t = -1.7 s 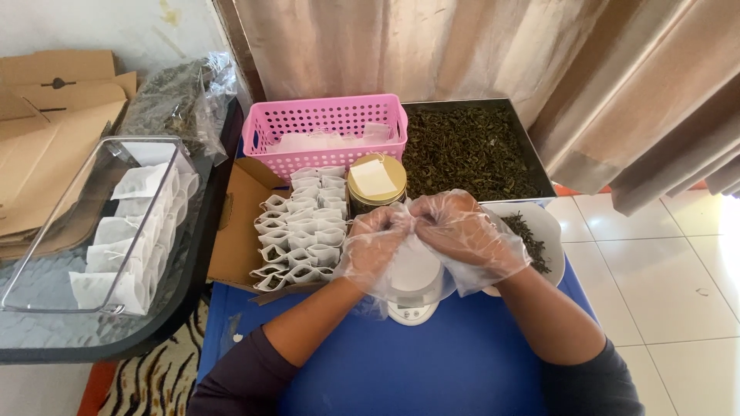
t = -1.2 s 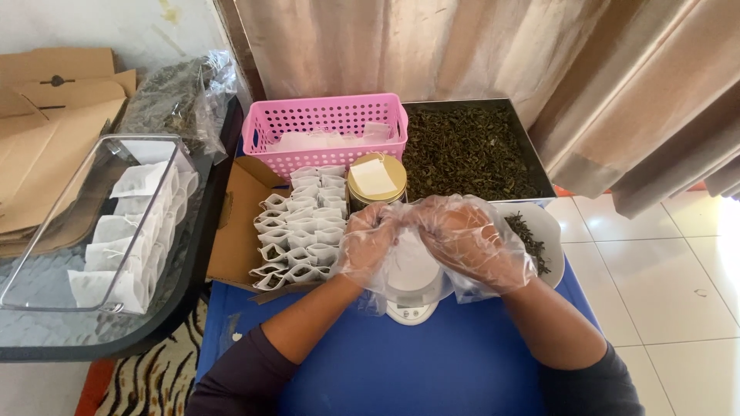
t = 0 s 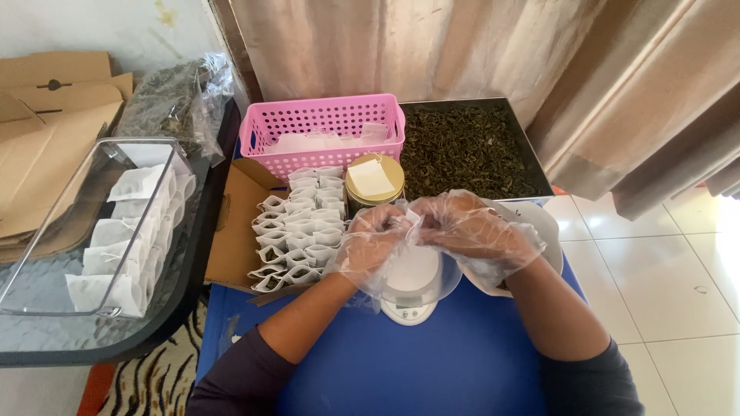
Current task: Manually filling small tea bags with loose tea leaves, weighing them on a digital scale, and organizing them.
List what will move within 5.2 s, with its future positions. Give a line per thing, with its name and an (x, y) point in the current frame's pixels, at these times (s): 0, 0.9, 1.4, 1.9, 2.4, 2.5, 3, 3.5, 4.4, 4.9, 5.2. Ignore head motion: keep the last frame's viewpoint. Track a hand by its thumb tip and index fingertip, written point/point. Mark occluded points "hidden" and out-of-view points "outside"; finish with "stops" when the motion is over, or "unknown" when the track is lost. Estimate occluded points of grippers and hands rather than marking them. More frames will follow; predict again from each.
right hand: (413, 234)/(416, 233) (462, 180)/(456, 182) (463, 172)/(467, 165) (457, 157)/(454, 154) (425, 207)/(421, 207) (428, 205)/(418, 205) (459, 178)/(460, 170) (454, 161)/(456, 163) (421, 205)/(416, 210) (420, 203)/(409, 205) (420, 208)/(410, 212)

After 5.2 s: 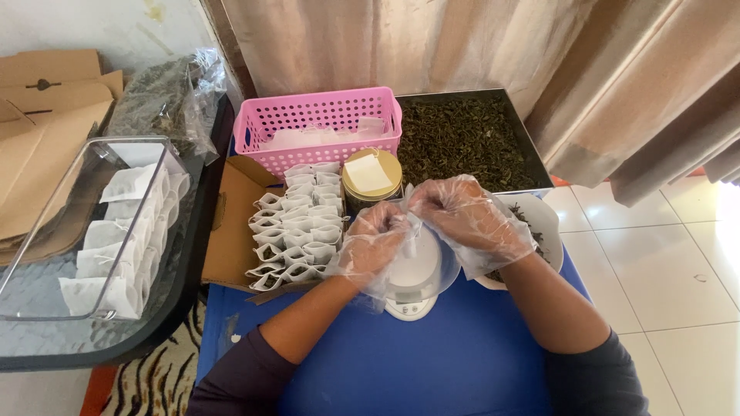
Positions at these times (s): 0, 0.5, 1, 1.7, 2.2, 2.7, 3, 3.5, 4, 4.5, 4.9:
small white tea bag: (410, 226) (410, 222) (410, 220) (409, 222) (411, 222) (418, 227) (419, 236) (419, 238) (418, 238) (419, 238) (417, 232)
left hand: (411, 221)/(415, 226) (399, 217)/(403, 224) (410, 221)/(407, 211) (408, 230)/(406, 223) (404, 225)/(403, 219) (404, 223)/(408, 229) (406, 225)/(411, 229) (406, 229)/(412, 231) (406, 228)/(411, 231) (407, 230)/(412, 230) (403, 225)/(409, 225)
right hand: (418, 203)/(408, 207) (442, 175)/(429, 176) (424, 206)/(420, 210) (412, 225)/(414, 223) (426, 201)/(420, 195) (485, 144)/(485, 142) (430, 164)/(430, 150) (414, 168)/(410, 154) (467, 139)/(467, 134) (448, 163)/(442, 157) (451, 140)/(454, 137)

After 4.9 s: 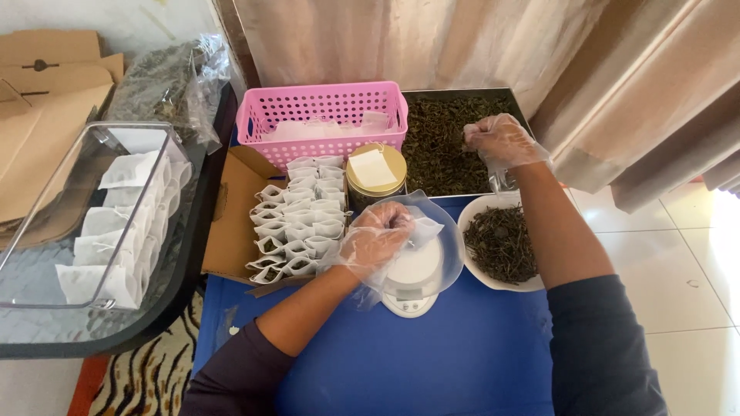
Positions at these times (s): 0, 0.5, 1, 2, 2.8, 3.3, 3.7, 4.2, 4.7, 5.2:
right hand: (458, 139)/(461, 135) (460, 143)/(461, 139) (434, 206)/(433, 211) (480, 173)/(508, 142) (489, 151)/(487, 149) (455, 156)/(455, 149) (459, 155)/(455, 150) (429, 212)/(434, 201) (432, 212)/(432, 215) (402, 229)/(421, 218)

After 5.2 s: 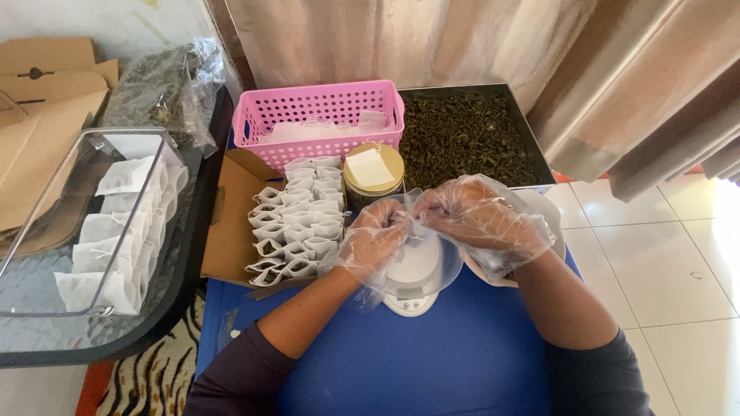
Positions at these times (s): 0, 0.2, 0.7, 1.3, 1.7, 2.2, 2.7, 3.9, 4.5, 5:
small white tea bag: (419, 226) (419, 227) (412, 226) (407, 224) (404, 223) (408, 224) stops
left hand: (413, 221)/(421, 228) (408, 222)/(414, 228) (399, 216)/(404, 225) (395, 215)/(399, 224) (394, 215)/(395, 224) (394, 214)/(397, 225) (403, 220)/(407, 227) (406, 223)/(410, 226) (407, 232)/(410, 235) (403, 229)/(403, 231)
right hand: (398, 229)/(417, 216) (412, 208)/(414, 217) (431, 201)/(429, 205) (423, 213)/(427, 218) (398, 225)/(403, 223) (483, 193)/(471, 187) (438, 213)/(434, 216) (435, 207)/(438, 211) (458, 171)/(462, 178) (459, 138)/(460, 141)

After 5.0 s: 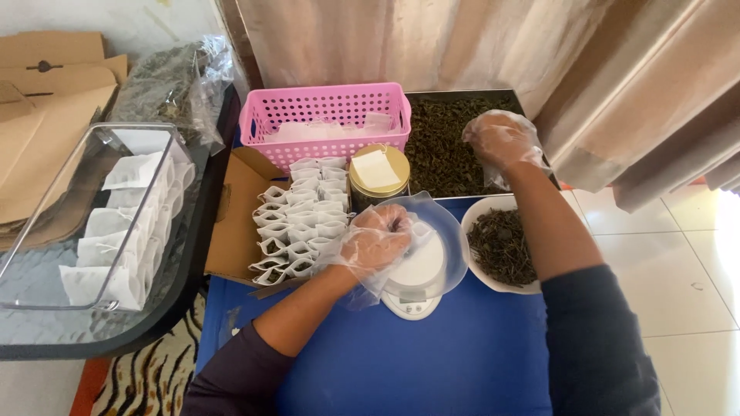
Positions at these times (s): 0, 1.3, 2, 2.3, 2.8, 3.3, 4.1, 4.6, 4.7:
left hand: (409, 234)/(408, 235) (411, 224)/(412, 228) (407, 220)/(411, 225) (408, 219)/(412, 225) (412, 219)/(416, 225) (406, 217)/(412, 223) (411, 216)/(414, 224) (408, 224)/(410, 231) (412, 226)/(411, 234)
right hand: (467, 144)/(468, 146) (418, 207)/(424, 205) (473, 173)/(467, 174) (437, 217)/(425, 209) (420, 208)/(422, 205) (425, 212)/(434, 217) (425, 216)/(429, 220) (471, 179)/(459, 175) (507, 142)/(509, 141)

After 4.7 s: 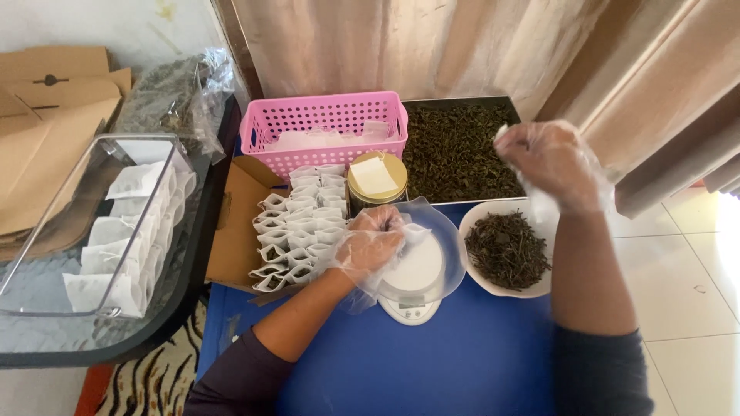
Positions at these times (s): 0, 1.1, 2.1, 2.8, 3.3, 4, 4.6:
right hand: (499, 148)/(502, 147) (448, 144)/(459, 147) (435, 212)/(439, 225) (416, 225)/(410, 219) (426, 221)/(415, 224) (455, 190)/(444, 195) (487, 137)/(483, 147)

